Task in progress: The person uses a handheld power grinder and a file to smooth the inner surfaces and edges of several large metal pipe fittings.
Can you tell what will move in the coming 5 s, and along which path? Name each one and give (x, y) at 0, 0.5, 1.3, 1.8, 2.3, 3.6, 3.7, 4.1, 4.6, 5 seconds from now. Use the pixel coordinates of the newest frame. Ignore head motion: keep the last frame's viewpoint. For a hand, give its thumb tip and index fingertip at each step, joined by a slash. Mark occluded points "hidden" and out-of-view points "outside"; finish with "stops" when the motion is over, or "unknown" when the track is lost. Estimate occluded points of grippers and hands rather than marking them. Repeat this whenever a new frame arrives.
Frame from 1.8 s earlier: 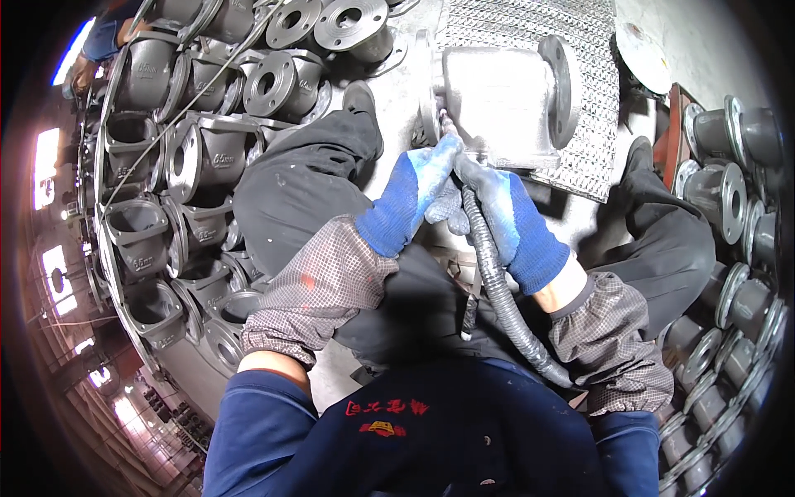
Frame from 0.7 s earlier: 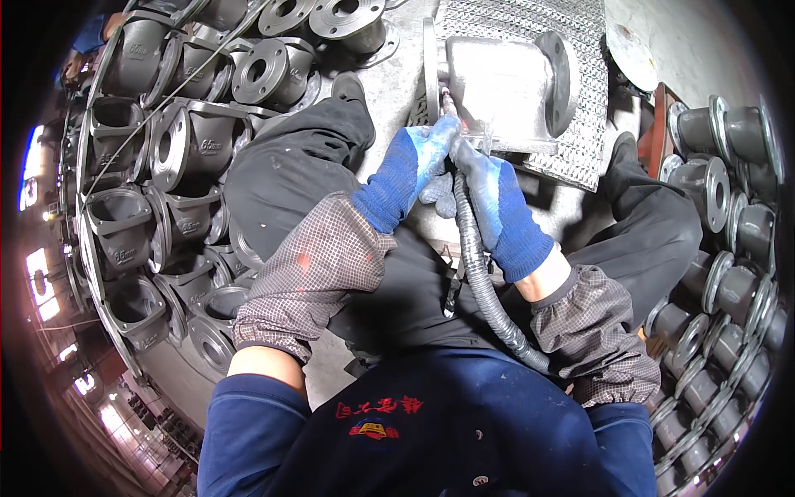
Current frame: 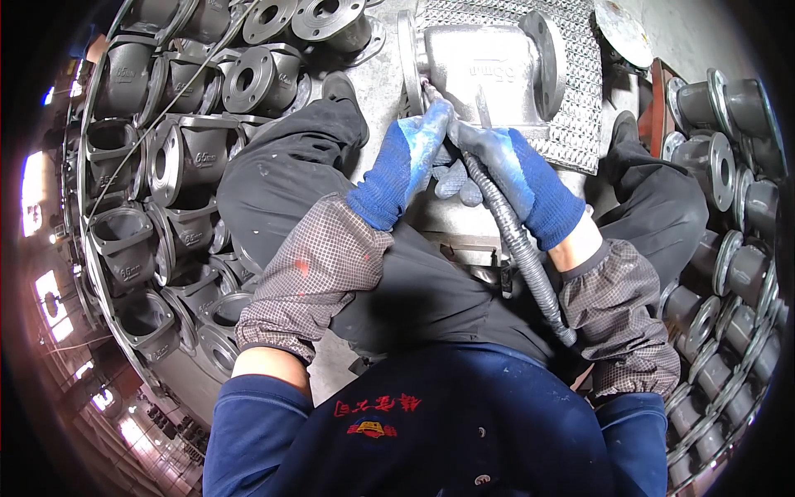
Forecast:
flanged metal pipe fitting: (482, 77) (482, 77) (482, 77) (482, 77) (490, 90) (494, 91) (503, 91) (501, 89) (501, 94) (498, 94)
pencil grinder with ribbed hose: (457, 134) (454, 139) (428, 137) (555, 205) stops
long thin metal file: (503, 255) (501, 262) (545, 278) (645, 133) (568, 135) (636, 153) (641, 155) (643, 111) (652, 90) (646, 82)
left hand: (447, 108)/(455, 136) (449, 113)/(456, 138) (455, 141)/(461, 130) (359, 44)/(376, 50) (422, 58)/(431, 20) (464, 38)/(436, 2) (485, 31)/outside (488, 26)/(432, 5) (484, 25)/(429, 5) (481, 27)/(430, 6)
right hand: (458, 136)/(452, 155) (457, 141)/(447, 161) (459, 174)/(467, 180) (616, 98)/(584, 117) (557, 84)/(551, 81) (628, 125)/(612, 120) (643, 119)/(620, 122) (642, 118)/(641, 96) (655, 92)/(647, 80) (650, 87)/(643, 74)

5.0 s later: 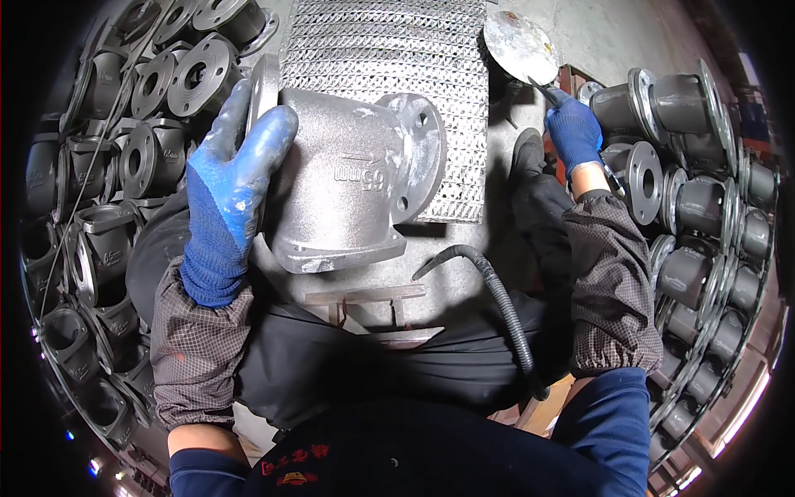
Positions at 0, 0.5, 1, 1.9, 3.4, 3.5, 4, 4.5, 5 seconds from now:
flanged metal pipe fitting: (343, 176) (345, 174) (331, 186) (345, 188) (352, 192) stops
long thin metal file: (551, 99) (548, 97) (516, 168) (556, 177) hidden hidden hidden hidden hidden
left hand: (290, 123)/(255, 89) (283, 118)/(263, 83) (252, 125)/(262, 85) (263, 122)/(280, 77) (277, 117)/(300, 68) (276, 118)/(299, 69) unknown
right hand: (556, 105)/(548, 90) (553, 107)/(545, 92) (535, 185)/(498, 155) (445, 200)/(449, 189) (444, 202)/(445, 192) (449, 193)/(451, 184) (440, 212)/(446, 207) (441, 192)/(452, 177) (432, 193)/(440, 182)

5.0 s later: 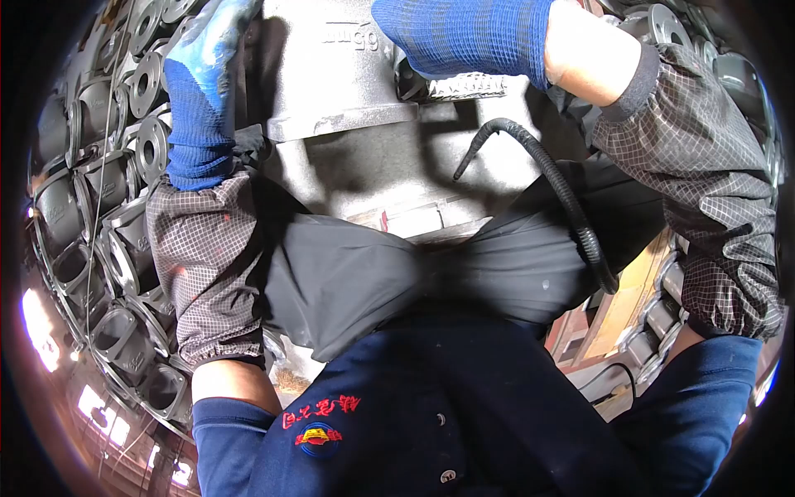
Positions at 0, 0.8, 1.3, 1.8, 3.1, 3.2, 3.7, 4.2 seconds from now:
flanged metal pipe fitting: (333, 62) (329, 64) (331, 62) (330, 61) (337, 51) (333, 48) (331, 52) (355, 43)
left hand: (245, 23)/outside (257, 22)/outside (257, 23)/outside (252, 22)/outside (259, 10)/outside (270, 18)/outside (385, 62)/outside (290, 33)/outside
right hand: (423, 49)/(431, 40) (412, 58)/(418, 50) (422, 40)/(428, 31) (437, 34)/(437, 25) outside outside outside outside

